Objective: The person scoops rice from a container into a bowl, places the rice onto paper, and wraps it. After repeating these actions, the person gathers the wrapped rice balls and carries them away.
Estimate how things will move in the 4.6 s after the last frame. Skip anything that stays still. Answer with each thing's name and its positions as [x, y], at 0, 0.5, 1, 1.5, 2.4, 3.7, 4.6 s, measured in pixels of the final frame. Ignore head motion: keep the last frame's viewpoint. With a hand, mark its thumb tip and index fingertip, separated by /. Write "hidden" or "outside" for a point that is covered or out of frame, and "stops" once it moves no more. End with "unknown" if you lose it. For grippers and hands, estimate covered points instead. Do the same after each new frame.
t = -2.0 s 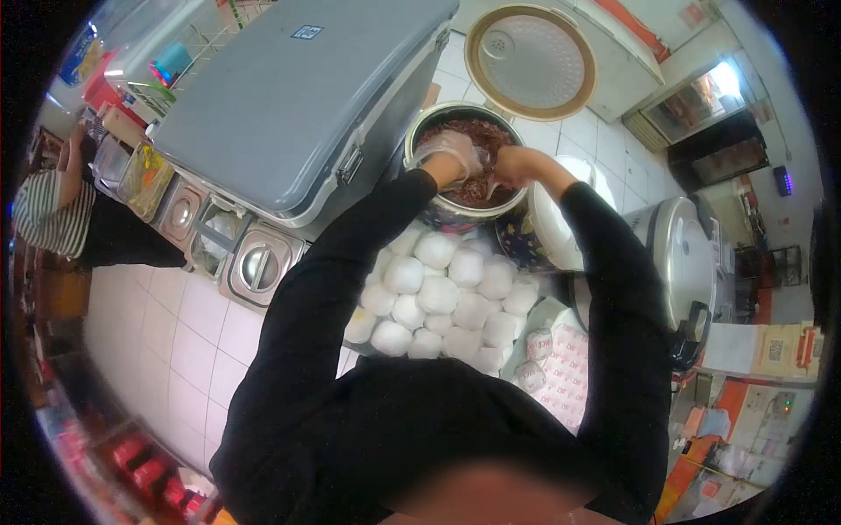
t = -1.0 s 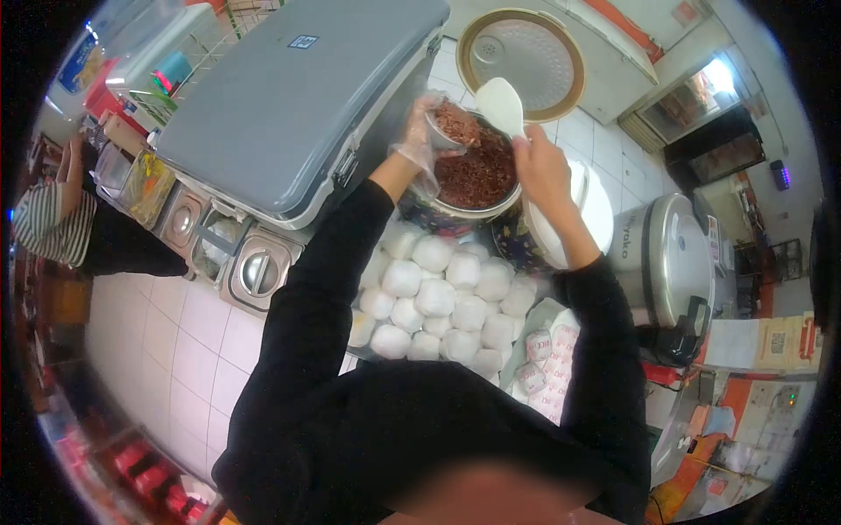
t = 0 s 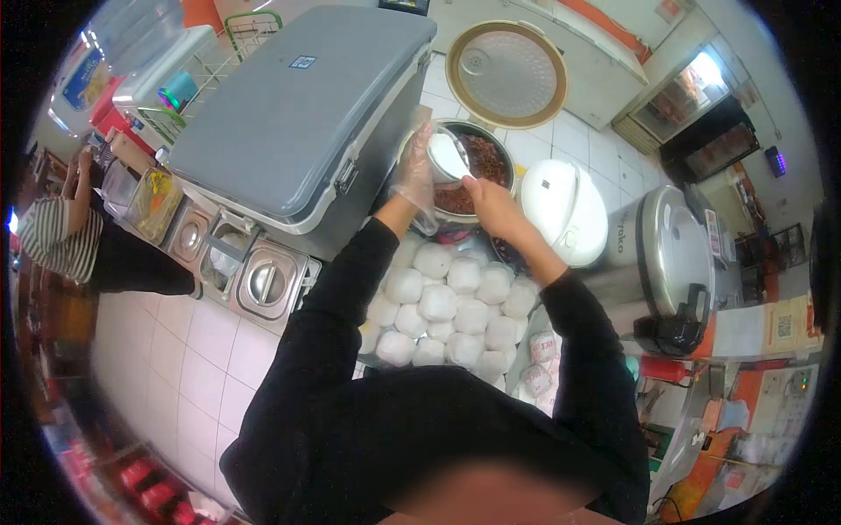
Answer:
small translucent plastic bowl: [444, 156] [433, 147] [433, 155] [430, 227] [577, 364] [566, 317] [565, 317]
white rice paddle: [449, 159] [448, 153] [439, 156] [452, 172] [473, 200] stops
molded portion of red rice: hidden hidden hidden [432, 255] [606, 385] [586, 387] [586, 387]
left hand: [427, 125]/[442, 131] [432, 143]/[414, 127] [399, 142]/[421, 133] [360, 240]/[445, 220] [604, 378]/[603, 369] [592, 338]/[584, 327] [598, 373]/[600, 366]
right hand: [471, 176]/[473, 192] [469, 177]/[470, 192] [459, 179]/[462, 194] [504, 184]/[512, 163] outside [603, 366]/[608, 360] [614, 382]/[621, 376]

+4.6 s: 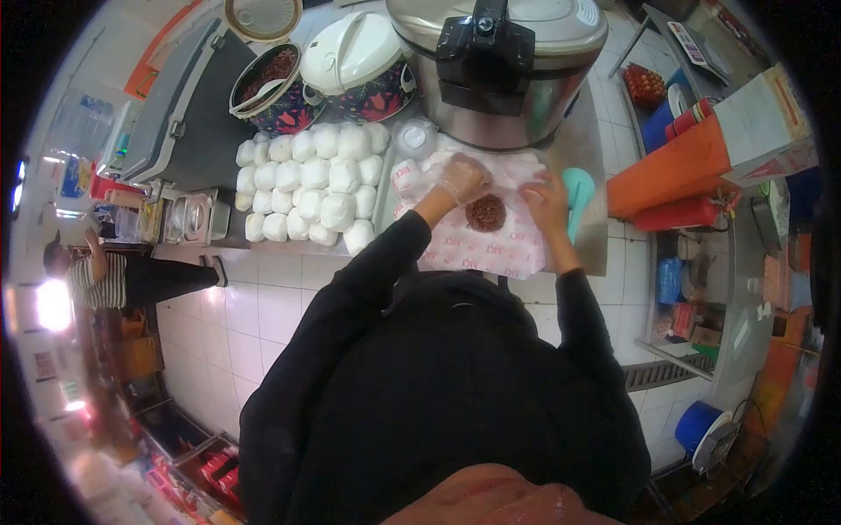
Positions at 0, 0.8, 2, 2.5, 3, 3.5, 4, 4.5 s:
red-printed wrapping paper: [484, 218] [488, 232] [485, 235] [490, 209] [492, 207] [462, 190] [426, 198] [367, 197]
left hand: [487, 187]/[487, 176] [492, 243]/[494, 221] [462, 227]/[466, 211] [481, 183]/[482, 181] [476, 203]/[472, 197] [456, 200]/[442, 171] [428, 199]/[410, 186] [305, 221]/[309, 213]
right hand: [525, 195]/[526, 181] [525, 222]/[554, 196] [510, 238]/[511, 215] [510, 210]/[510, 195] [485, 203]/[495, 197] [459, 204]/[465, 176] [416, 189]/[423, 183] [353, 194]/[365, 187]

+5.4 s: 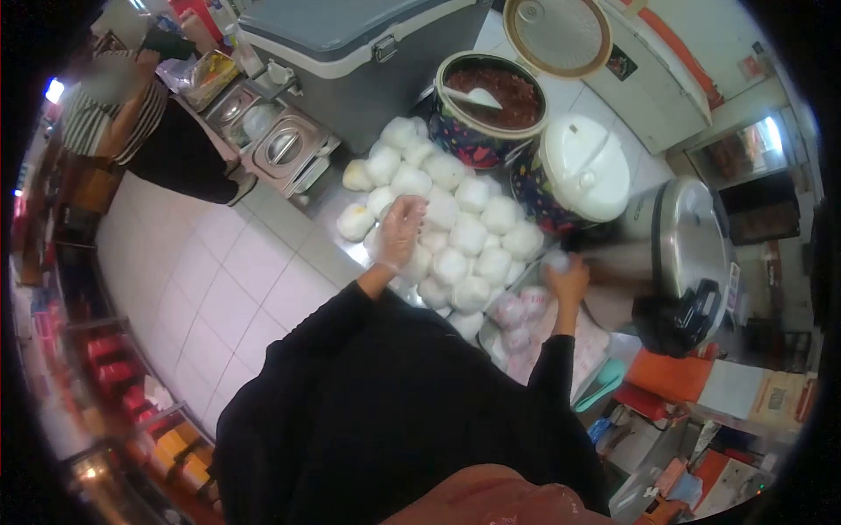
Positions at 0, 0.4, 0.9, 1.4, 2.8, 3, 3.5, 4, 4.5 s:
small translucent plastic bowl: [557, 265] [553, 265] [549, 255] [466, 167] [431, 132] [444, 137] [442, 139] [441, 137] [432, 127]
white rice paddle: [476, 97] [476, 97] [476, 97] [476, 97] [506, 89] [505, 92] [499, 92] [495, 95] [489, 98]
left hand: [420, 203]/[423, 204] [426, 170]/[428, 173] [438, 168]/[442, 175] [437, 129]/[470, 138] [399, 110]/[429, 113] [415, 112]/[443, 120] [411, 112]/[439, 122] [415, 114]/[437, 119] [399, 105]/[432, 108]
right hand: [547, 267]/[571, 255] [555, 260]/[572, 254] [536, 255]/[559, 246] [486, 146]/[491, 131] [529, 92]/[533, 98] [516, 91]/[522, 90] [506, 93]/[513, 93] [499, 97]/[508, 96] [492, 103]/[498, 101]

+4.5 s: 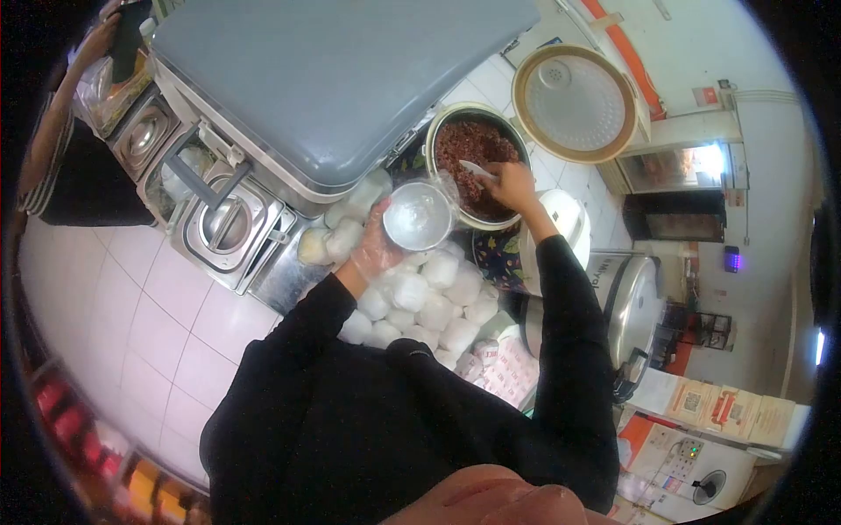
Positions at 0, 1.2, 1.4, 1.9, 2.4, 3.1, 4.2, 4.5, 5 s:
small translucent plastic bowl: [418, 217] [490, 168] [514, 160] [476, 153] [418, 218] [438, 198] [492, 164] [495, 164] [490, 171]
white rice paddle: [478, 172] [547, 149] [534, 152] [558, 146] [491, 172] [518, 168] [504, 168] [502, 173] [494, 178]
molded portion of red rice: hidden [538, 140] [523, 143] [474, 154] [417, 220] [435, 202] hidden hidden hidden
left hand: [385, 194]/[420, 192] [475, 132]/[483, 145] [507, 116]/[512, 135] [460, 123]/[481, 132] [394, 202]/[414, 198] [415, 176]/[439, 171] [480, 124]/[490, 142] [480, 120]/[497, 135] [470, 123]/[494, 147]
right hand: [480, 178]/[485, 171] [564, 161]/[555, 161] [553, 185]/[545, 163] [583, 170]/[581, 155] [500, 173]/[511, 175] [538, 169]/[538, 176] [523, 189]/[526, 201] [509, 200]/[524, 205] [508, 204]/[525, 205]

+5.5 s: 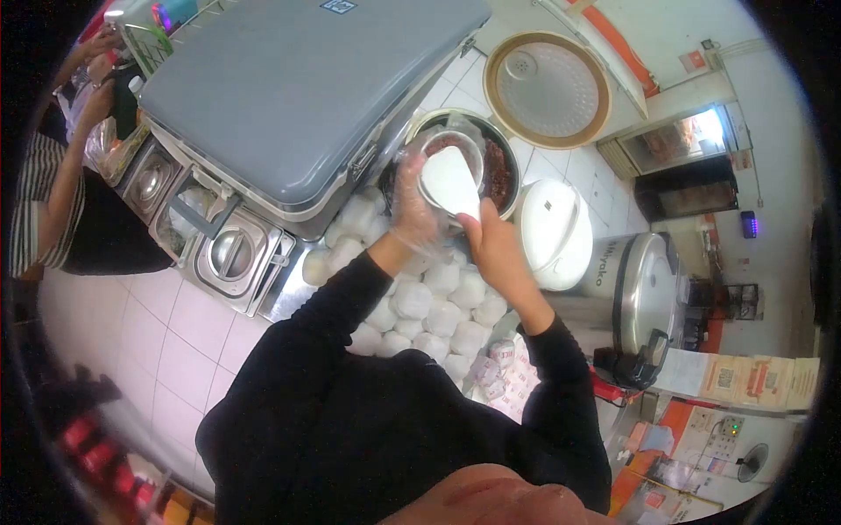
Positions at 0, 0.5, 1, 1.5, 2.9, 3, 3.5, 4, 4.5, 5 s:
small translucent plastic bowl: [449, 167] [398, 210] [385, 216] [415, 196] [441, 193] [438, 196] [428, 205] [371, 244] [355, 277] [441, 357]
white rice paddle: [452, 185] [475, 171] [484, 193] [510, 169] [448, 196] [446, 199] [631, 78] [586, 135] [502, 190] hidden
white rice cooker lid with tan inner rim: [547, 91] [547, 91] [547, 91] [547, 91] [547, 91] [547, 91] [548, 91] [499, 142] [461, 163] [473, 170]
molded portion of red rice: hidden [397, 210] [384, 215] [413, 196] hidden hidden [427, 204] [371, 243] [356, 279] [447, 360]
left hand: [412, 152]/[440, 144] [354, 190]/[396, 183] [344, 197]/[383, 188] [378, 176]/[412, 171] [407, 158]/[446, 162] [403, 161]/[439, 162] [373, 174]/[425, 167] [321, 212]/[381, 211] [302, 277]/[380, 248] [438, 362]/[488, 357]
right hand: [464, 216]/[479, 224] [494, 171]/[496, 167] [496, 190]/[505, 190] [529, 174]/[534, 184] [483, 234]/[462, 206] [485, 233]/[465, 206] [626, 110]/[643, 92] [600, 165]/[591, 154] [498, 197]/[509, 174] [603, 385]/[596, 382]

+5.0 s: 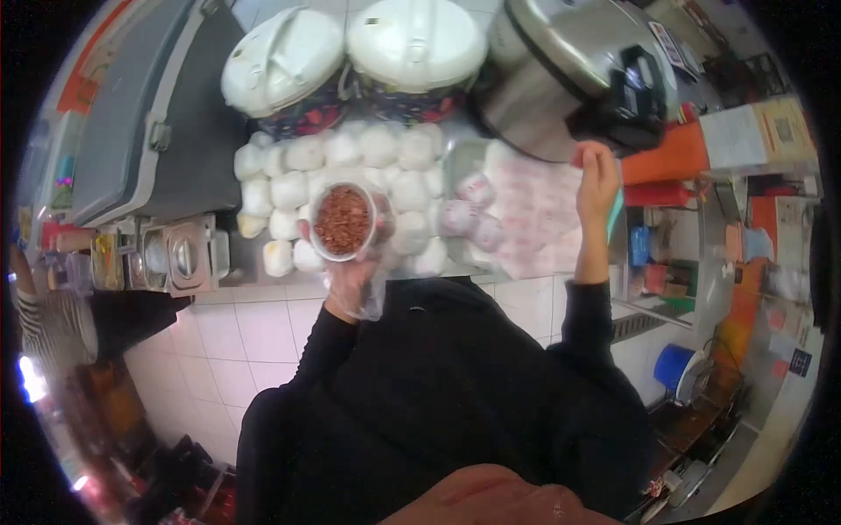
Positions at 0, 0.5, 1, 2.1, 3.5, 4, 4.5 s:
small translucent plastic bowl: [344, 222] [511, 200] [537, 211] [483, 143] stops
red-printed wrapping paper: [535, 210] [545, 218] [541, 220] [534, 218] [541, 235] [545, 234] [537, 236]
molded portion of red rice: [343, 220] [522, 202] hidden [544, 214] hidden hidden hidden
left hand: [296, 224]/[352, 188] [513, 187]/[550, 186] [557, 237]/[567, 206] [531, 156]/[525, 133] [555, 254]/[558, 225] [552, 215]/[545, 209] [533, 228]/[538, 217]
right hand: [588, 149]/[579, 152] [572, 238]/[574, 234] [587, 240]/[586, 228] [579, 191]/[584, 186] [574, 237]/[597, 215] [595, 240]/[608, 218] [563, 235]/[564, 214]

